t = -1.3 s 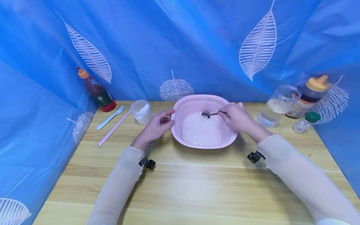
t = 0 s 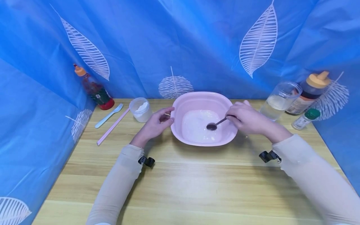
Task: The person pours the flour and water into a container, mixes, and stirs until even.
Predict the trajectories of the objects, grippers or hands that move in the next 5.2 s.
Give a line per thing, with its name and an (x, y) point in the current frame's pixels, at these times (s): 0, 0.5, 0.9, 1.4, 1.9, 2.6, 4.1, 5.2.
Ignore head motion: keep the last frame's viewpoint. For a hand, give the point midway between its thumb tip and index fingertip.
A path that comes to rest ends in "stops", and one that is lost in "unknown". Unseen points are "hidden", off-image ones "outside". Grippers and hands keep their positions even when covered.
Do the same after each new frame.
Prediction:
small dark metal spoon: (220, 122) (214, 131) (202, 122) (212, 111) (209, 114) (203, 130) (200, 121) (206, 129)
right hand: (228, 120) (223, 126) (210, 119) (219, 111) (215, 115) (211, 127) (211, 119) (217, 127)

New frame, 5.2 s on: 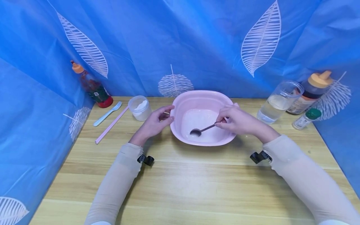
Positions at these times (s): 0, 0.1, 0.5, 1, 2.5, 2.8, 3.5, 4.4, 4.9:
small dark metal spoon: (206, 129) (210, 127) (218, 114) (208, 126) (209, 122) (213, 118) (208, 131) (210, 130) (216, 133)
right hand: (218, 127) (221, 125) (228, 114) (221, 125) (221, 122) (224, 119) (220, 130) (223, 129) (229, 131)

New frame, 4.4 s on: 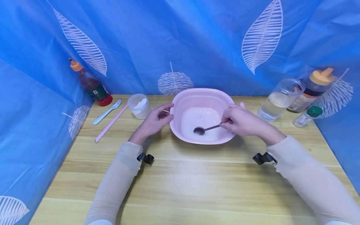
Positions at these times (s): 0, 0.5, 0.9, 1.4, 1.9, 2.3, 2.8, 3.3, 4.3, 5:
small dark metal spoon: (210, 128) (216, 131) (204, 119) (222, 111) (210, 130) (218, 111) (201, 117) (214, 122) (197, 130) (219, 111)
right hand: (223, 127) (229, 129) (217, 120) (231, 112) (221, 126) (226, 111) (210, 118) (224, 122) (207, 130) (226, 113)

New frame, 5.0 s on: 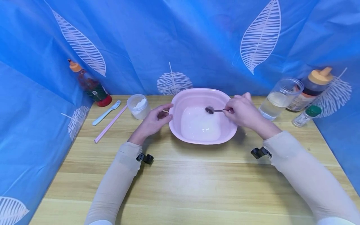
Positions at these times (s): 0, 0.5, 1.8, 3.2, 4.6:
small dark metal spoon: (218, 111) (211, 126) (212, 125) (206, 134) (199, 130)
right hand: (225, 113) (222, 128) (223, 128) (219, 134) (211, 131)

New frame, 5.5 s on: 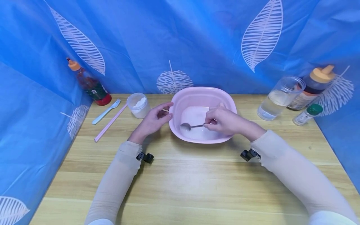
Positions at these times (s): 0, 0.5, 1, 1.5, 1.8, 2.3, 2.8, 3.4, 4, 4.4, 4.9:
small dark metal spoon: (196, 126) (208, 117) (215, 117) (214, 128) (216, 118) (220, 107) (219, 128) (223, 108) (201, 117) (217, 109) (207, 111)
right hand: (207, 127) (219, 119) (226, 121) (227, 127) (227, 112) (227, 104) (226, 121) (226, 105) (208, 112) (223, 106) (215, 107)

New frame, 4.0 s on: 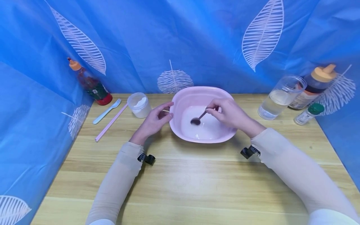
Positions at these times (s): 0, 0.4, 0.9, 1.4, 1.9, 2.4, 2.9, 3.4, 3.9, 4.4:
small dark metal spoon: (201, 116) (217, 108) (208, 111) (208, 111) (222, 114) (200, 118) (211, 107) (203, 128) (221, 120) (210, 109)
right hand: (209, 111) (224, 105) (215, 107) (216, 110) (228, 111) (208, 115) (217, 106) (212, 124) (227, 117) (217, 108)

